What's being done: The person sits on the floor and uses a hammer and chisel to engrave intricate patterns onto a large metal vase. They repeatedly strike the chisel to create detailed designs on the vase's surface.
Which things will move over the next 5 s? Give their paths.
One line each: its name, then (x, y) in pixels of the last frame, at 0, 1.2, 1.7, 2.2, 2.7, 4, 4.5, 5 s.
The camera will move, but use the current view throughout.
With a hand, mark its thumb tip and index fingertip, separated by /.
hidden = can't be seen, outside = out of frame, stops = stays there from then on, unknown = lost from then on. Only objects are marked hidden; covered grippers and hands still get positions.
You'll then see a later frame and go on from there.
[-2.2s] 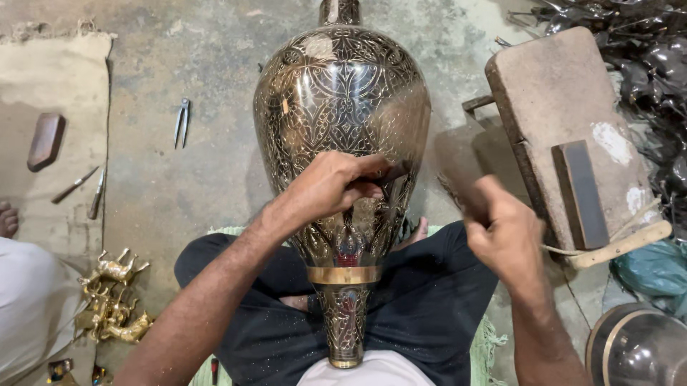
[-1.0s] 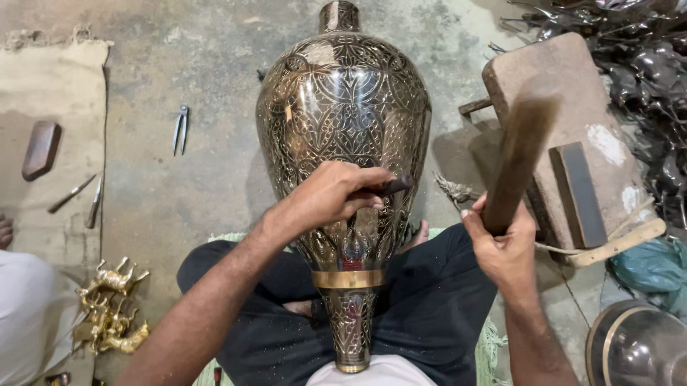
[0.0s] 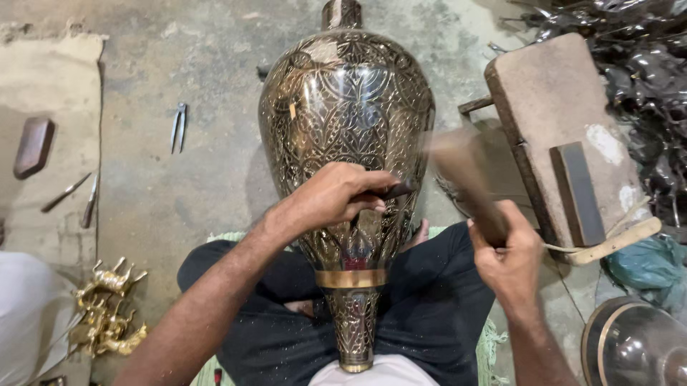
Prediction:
wooden mallet stick: (472, 188) (493, 242) (475, 163) (437, 100) (422, 120) (420, 86) (416, 124) (412, 93)
dark metal chisel: (393, 191) (357, 141) (370, 136) (364, 135) (364, 136) (359, 142) stops
left hand: (386, 206)/(396, 179) (358, 161)/(351, 125) (361, 153)/(367, 119) (360, 152)/(363, 121) (361, 150)/(362, 124) (358, 154)/(361, 127) (362, 156)/(361, 133) (367, 158)/(363, 133)
right hand: (476, 220)/(487, 212) (450, 257)/(459, 253) (468, 224)/(473, 205) (486, 165)/(486, 110) (488, 140)/(474, 120) (486, 152)/(475, 127) (485, 129)/(477, 125) (478, 130)/(472, 122)

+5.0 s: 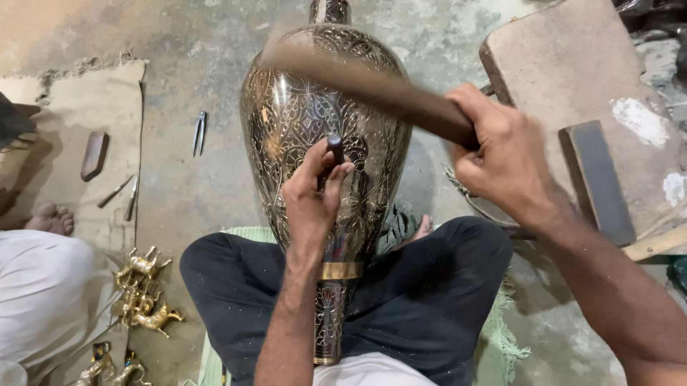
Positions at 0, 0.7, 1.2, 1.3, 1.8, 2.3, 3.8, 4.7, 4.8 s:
wooden mallet stick: (376, 91) (373, 123) (375, 121) (379, 81) (364, 136) (360, 107) (370, 96) (370, 147) (380, 121)
dark metal chisel: (336, 151) (332, 151) (332, 153) (332, 156) (334, 162) (331, 159) (334, 163) (338, 176) (340, 168)
left hand: (347, 163)/(337, 137) (344, 162)/(335, 143) (340, 167)/(335, 150) (343, 167)/(332, 147) (341, 170)/(334, 155) (341, 171)/(332, 149) (345, 175)/(333, 155) stops
right hand: (457, 126)/(448, 116) (470, 143)/(447, 131) (469, 121)/(461, 125) (465, 136)/(455, 123) (456, 124)/(439, 124) (453, 134)/(437, 121) (452, 145)/(440, 126) (460, 141)/(442, 137) (453, 146)/(440, 128)

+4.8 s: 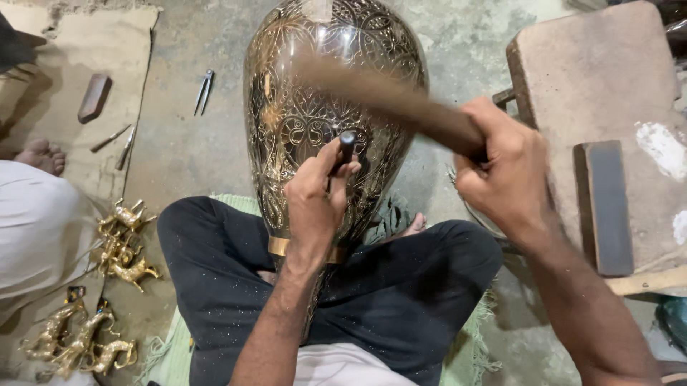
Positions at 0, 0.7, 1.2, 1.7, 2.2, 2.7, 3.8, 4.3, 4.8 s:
wooden mallet stick: (395, 104) (397, 95) (380, 136) (388, 110) (379, 147) (392, 158) (487, 54) (390, 37) outside
dark metal chisel: (346, 149) (349, 155) (351, 161) (354, 158) (355, 172) (351, 187) (259, 123) (308, 115) (311, 115)
left hand: (346, 159)/(345, 133) (350, 166)/(348, 149) (359, 168)/(349, 162) (355, 169)/(356, 148) (358, 172)/(356, 151) (361, 178)/(360, 168) (276, 136)/(256, 107) (319, 136)/(299, 95) (314, 134)/(303, 95)
right hand: (468, 142)/(457, 121) (472, 151)/(456, 131) (473, 150)/(454, 130) (468, 158)/(461, 134) (476, 155)/(462, 146) (467, 154)/(452, 145) (468, 162)/(480, 147) (420, 113)/(447, 73) (408, 67)/(408, 35)

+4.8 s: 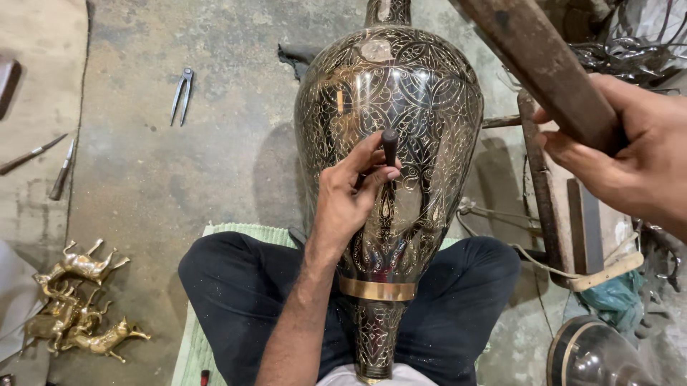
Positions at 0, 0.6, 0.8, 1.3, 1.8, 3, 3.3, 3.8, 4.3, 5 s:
wooden mallet stick: (542, 62) (488, 105) (483, 99) (446, 132) (431, 112) (416, 138) (410, 101) (403, 136) (438, 89) (433, 106)
dark metal chisel: (390, 150) (391, 152) (391, 152) (386, 162) (376, 161) (375, 171) (368, 168) (373, 169) (360, 172) (370, 171)
left hand: (387, 168)/(386, 130) (395, 169)/(388, 133) (395, 171)/(387, 131) (393, 177)/(384, 144) (392, 178)/(376, 148) (387, 177)/(382, 165) (381, 176)/(377, 163) (382, 182)/(376, 166) (380, 182)/(354, 155) (385, 182)/(369, 157)
right hand: (548, 145)/(549, 120) (561, 148)/(557, 109) (561, 148)/(555, 113) (542, 140)/(538, 113) (538, 129)/(535, 102) (520, 122)/(516, 107) (514, 125)/(507, 107) (513, 129)/(509, 106) (502, 158)/(518, 92) (527, 147)/(520, 101)

